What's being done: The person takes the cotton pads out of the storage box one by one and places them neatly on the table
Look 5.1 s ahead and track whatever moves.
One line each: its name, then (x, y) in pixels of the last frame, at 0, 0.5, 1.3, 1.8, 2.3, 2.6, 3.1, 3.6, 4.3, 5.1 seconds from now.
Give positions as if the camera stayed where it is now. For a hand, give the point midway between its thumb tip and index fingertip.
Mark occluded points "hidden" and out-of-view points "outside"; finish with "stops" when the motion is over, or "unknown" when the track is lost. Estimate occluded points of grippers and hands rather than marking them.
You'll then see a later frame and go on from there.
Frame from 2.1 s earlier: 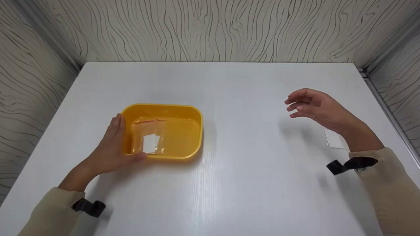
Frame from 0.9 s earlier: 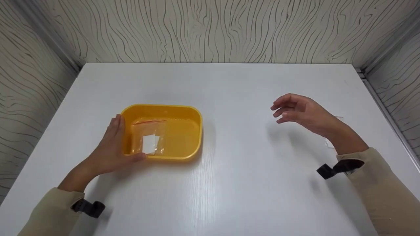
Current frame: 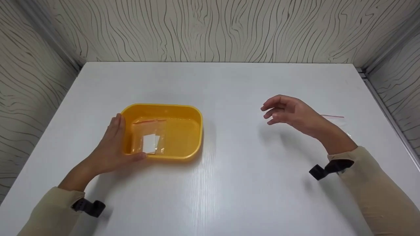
right hand: (273, 118) (264, 119) (249, 119) (242, 119) (232, 119) (227, 119) (218, 117) (208, 116) (192, 114) (181, 113)

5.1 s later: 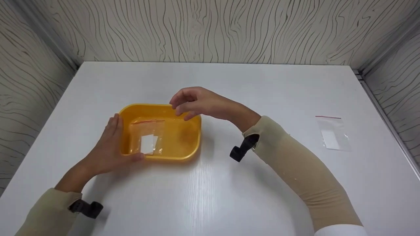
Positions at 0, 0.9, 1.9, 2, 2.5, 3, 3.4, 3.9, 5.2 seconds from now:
cotton pad in clear zip bag: (145, 140) (145, 140) (145, 140) (145, 140) (145, 140) (145, 140) (145, 140) (145, 140) (136, 140)
right hand: (179, 114) (169, 113) (153, 112) (152, 112) (149, 117) (149, 125) (151, 129) (151, 129) (134, 136)

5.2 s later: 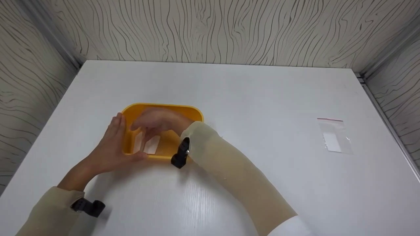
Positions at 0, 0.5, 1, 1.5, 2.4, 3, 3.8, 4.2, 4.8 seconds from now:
cotton pad in clear zip bag: (139, 139) (138, 137) (138, 136) (138, 134) (139, 132) (139, 132) (140, 132) (141, 131) (144, 131)
right hand: (137, 135) (137, 137) (137, 136) (138, 132) (140, 132) (140, 131) (140, 132) (142, 131) (146, 131)

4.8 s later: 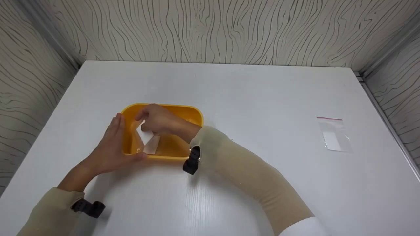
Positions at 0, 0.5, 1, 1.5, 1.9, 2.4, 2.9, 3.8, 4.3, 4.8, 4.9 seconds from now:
cotton pad in clear zip bag: (144, 131) (145, 131) (149, 130) (153, 130) (156, 131) (160, 130) (164, 128) (174, 127) (179, 126) (184, 125) (185, 124)
right hand: (146, 131) (146, 131) (150, 130) (154, 131) (157, 131) (161, 131) (165, 129) (175, 128) (179, 126) (185, 124) (186, 124)

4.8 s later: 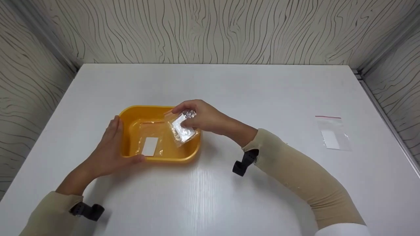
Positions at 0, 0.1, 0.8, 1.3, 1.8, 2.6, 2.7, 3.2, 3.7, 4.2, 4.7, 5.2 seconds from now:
cotton pad in clear zip bag: (182, 127) (183, 126) (192, 124) (201, 120) (213, 117) (232, 117) (234, 117) (244, 118) (254, 122) (263, 122) (270, 122) (277, 122)
right hand: (183, 126) (184, 125) (194, 123) (203, 120) (215, 115) (234, 116) (237, 116) (247, 118) (257, 122) (266, 122) (273, 122) (281, 122)

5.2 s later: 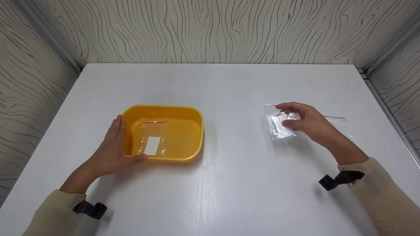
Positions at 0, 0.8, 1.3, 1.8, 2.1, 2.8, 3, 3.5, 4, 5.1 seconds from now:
cotton pad in clear zip bag: (280, 122) (285, 122) (289, 123) (296, 124) (301, 124) (305, 129) (305, 130) (305, 132) (307, 134) (309, 134)
right hand: (284, 122) (288, 124) (291, 124) (302, 124) (306, 123) (308, 127) (308, 127) (310, 130) (311, 132) (317, 132)

